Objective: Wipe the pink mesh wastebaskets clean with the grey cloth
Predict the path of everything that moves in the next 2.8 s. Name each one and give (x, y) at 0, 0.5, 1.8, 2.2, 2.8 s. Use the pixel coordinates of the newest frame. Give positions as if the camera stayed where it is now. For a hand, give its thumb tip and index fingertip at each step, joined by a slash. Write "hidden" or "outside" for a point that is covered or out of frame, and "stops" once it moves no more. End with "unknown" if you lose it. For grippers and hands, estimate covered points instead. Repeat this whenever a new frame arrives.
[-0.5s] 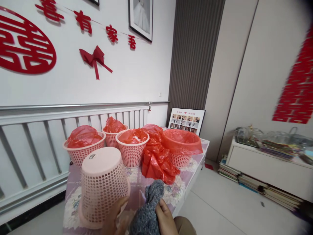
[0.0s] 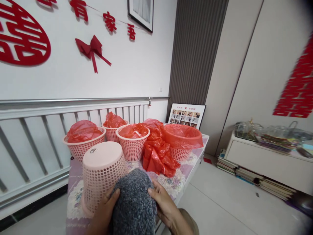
grey cloth: (134, 204) (131, 191) hidden (142, 210) (143, 212)
right hand: (148, 189)/(144, 179) (140, 170)/(141, 170) unknown

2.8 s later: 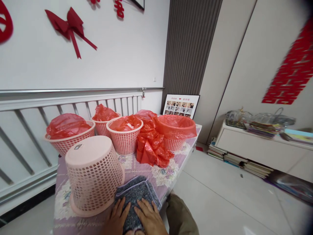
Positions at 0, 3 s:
grey cloth: (137, 202) (23, 223)
left hand: (127, 229)/(130, 204) (6, 222)/(13, 212)
right hand: outside/(131, 207) (83, 150)/(85, 140)

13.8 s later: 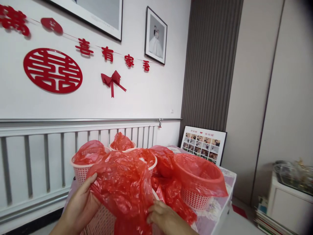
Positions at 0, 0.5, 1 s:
red plastic bag: (123, 188) (119, 194) (105, 201)
left hand: (102, 176)/(107, 167) (94, 180)/(99, 173) (71, 186)/(73, 176)
right hand: outside/(145, 231) (150, 189)/(156, 167) (159, 180)/(160, 182)

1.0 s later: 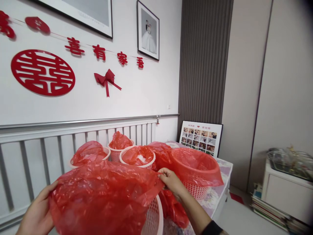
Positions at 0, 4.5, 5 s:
red plastic bag: (104, 198) (124, 218) (127, 218)
left hand: (70, 186)/(71, 177) (102, 191)/(102, 195) (102, 184)/(106, 186)
right hand: (156, 175)/(158, 176) (162, 207)/(159, 192) (164, 203)/(170, 206)

